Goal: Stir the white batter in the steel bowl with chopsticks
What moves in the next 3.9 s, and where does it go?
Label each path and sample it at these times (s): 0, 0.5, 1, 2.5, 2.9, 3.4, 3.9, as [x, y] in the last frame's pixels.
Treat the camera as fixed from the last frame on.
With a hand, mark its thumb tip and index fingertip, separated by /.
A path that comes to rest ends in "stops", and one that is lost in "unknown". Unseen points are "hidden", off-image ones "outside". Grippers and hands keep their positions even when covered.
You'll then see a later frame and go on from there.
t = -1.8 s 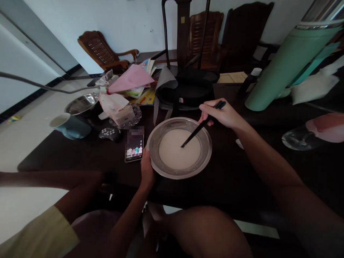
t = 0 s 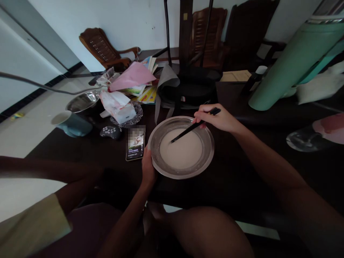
pair of black chopsticks: [195, 125] [195, 126] [196, 125] [193, 131] [203, 131] [207, 126] [207, 122]
right hand: [191, 115]/[197, 123] [192, 116]/[198, 124] [193, 114]/[197, 123] [191, 118]/[196, 127] [196, 113]/[202, 126] [200, 107]/[206, 122] [201, 105]/[206, 120]

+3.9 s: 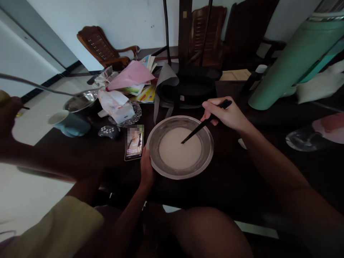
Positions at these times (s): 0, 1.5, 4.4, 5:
pair of black chopsticks: [206, 122] [197, 125] [200, 129] [212, 123]
right hand: [200, 105]/[205, 120] [193, 114]/[197, 123] [195, 113]/[202, 122] [204, 106]/[210, 117]

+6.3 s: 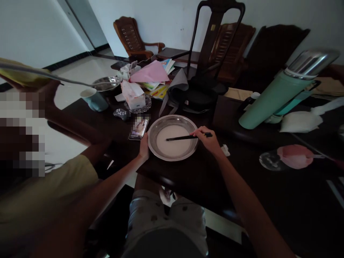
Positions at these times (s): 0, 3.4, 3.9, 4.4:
pair of black chopsticks: [189, 137] [194, 140] [194, 138] [198, 137]
left hand: [147, 132]/[152, 136] [167, 114]/[169, 115] unknown
right hand: [195, 129]/[195, 137] [204, 133]/[201, 141] [202, 134]/[200, 139] [205, 132]/[202, 139]

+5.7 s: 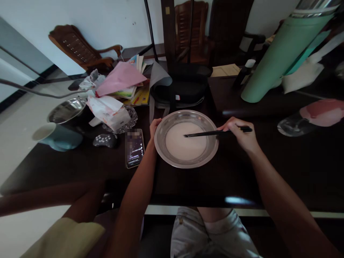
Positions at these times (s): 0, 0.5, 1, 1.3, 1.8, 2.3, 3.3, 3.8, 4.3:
pair of black chopsticks: [217, 133] [220, 134] [220, 137] [220, 135] [220, 137] [218, 141] [213, 138] stops
right hand: [225, 124]/[223, 133] [229, 124]/[223, 134] [229, 123]/[224, 135] [227, 123]/[223, 134] [226, 124]/[223, 136] [225, 127]/[221, 138] [221, 128]/[218, 138] stops

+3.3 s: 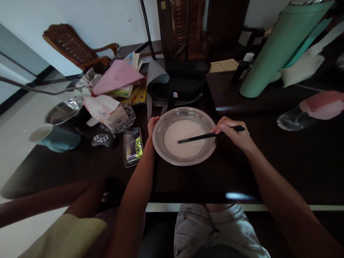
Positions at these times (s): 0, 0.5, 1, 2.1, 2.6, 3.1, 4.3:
pair of black chopsticks: [211, 135] [209, 134] [210, 133] [214, 130] [215, 129] [215, 129] [210, 135]

